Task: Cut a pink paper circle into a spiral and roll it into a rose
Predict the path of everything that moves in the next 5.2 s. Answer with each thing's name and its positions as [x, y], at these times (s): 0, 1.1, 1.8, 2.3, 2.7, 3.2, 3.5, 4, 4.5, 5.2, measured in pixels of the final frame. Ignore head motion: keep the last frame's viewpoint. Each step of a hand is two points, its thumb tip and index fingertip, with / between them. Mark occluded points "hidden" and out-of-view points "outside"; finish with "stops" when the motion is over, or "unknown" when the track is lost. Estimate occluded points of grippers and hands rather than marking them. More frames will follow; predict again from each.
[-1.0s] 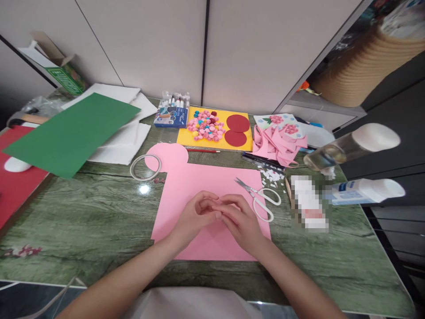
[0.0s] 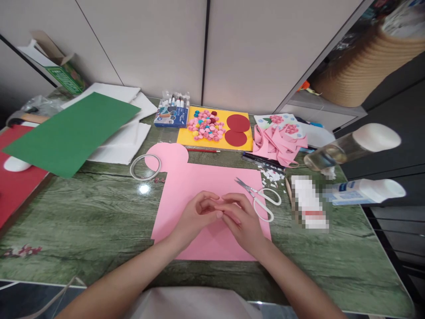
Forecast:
right hand: [224, 212]/[215, 208] [225, 212]/[216, 207] [223, 214]/[213, 209] [222, 214]/[221, 214] [222, 214]/[219, 210] [222, 214]/[220, 213] [220, 214]/[221, 215] [223, 213]/[216, 211] [222, 214]/[219, 212] [222, 212]/[220, 213]

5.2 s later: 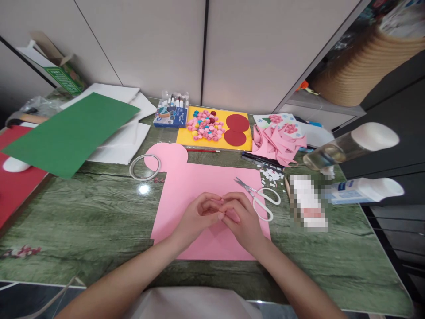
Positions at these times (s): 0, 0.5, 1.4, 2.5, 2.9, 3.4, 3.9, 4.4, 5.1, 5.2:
right hand: [221, 212]/[219, 212] [222, 212]/[211, 205] [221, 212]/[215, 207] [221, 213]/[212, 207] [220, 212]/[219, 213] stops

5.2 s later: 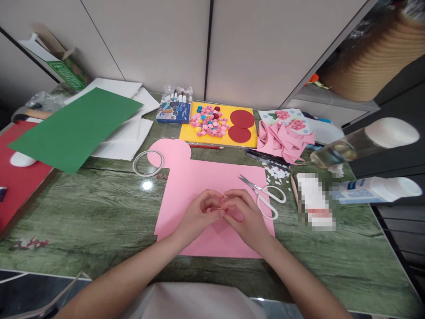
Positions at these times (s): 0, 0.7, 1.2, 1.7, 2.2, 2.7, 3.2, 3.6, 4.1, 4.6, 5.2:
right hand: [224, 211]/[222, 210] [226, 210]/[218, 204] [223, 211]/[225, 212] [224, 211]/[215, 203] [223, 213]/[221, 212] [226, 211]/[218, 206] [223, 212]/[225, 214] [224, 213]/[219, 208] [224, 210]/[222, 209] stops

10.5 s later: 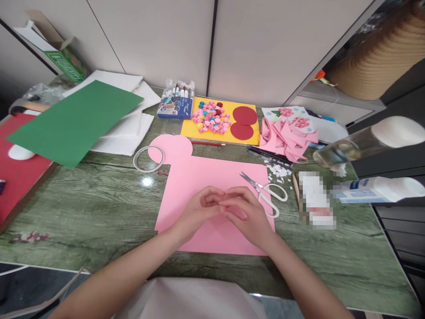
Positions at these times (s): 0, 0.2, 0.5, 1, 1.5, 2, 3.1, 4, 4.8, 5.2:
left hand: [226, 208]/[224, 197] [226, 206]/[222, 195] [226, 205]/[220, 194] [225, 206]/[219, 192] [227, 209]/[222, 195] [225, 207]/[221, 196] [225, 205]/[221, 192] stops

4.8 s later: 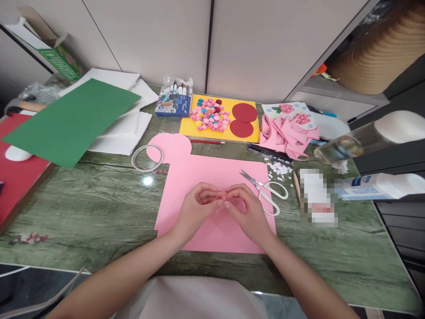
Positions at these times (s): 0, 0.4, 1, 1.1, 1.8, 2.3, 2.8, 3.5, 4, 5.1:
pink paper spiral: [224, 200] [223, 200] [221, 197] [221, 197] [221, 195] [220, 194] [223, 204] [216, 198] [215, 199] [212, 200]
left hand: [225, 202]/[216, 192] [225, 202]/[218, 192] [224, 200]/[215, 194] [223, 200]/[216, 194] [223, 199]/[215, 192] [221, 200]/[215, 195] [224, 216]/[222, 212] [222, 197]/[216, 188] [225, 205]/[223, 193] [226, 207]/[222, 197]
right hand: [226, 202]/[226, 201] [225, 202]/[225, 200] [225, 202]/[224, 200] [225, 202]/[224, 200] [226, 199]/[225, 198] [226, 200]/[225, 198] [232, 209]/[229, 205] [226, 203]/[220, 193] [226, 208]/[216, 200] [224, 209]/[216, 201]

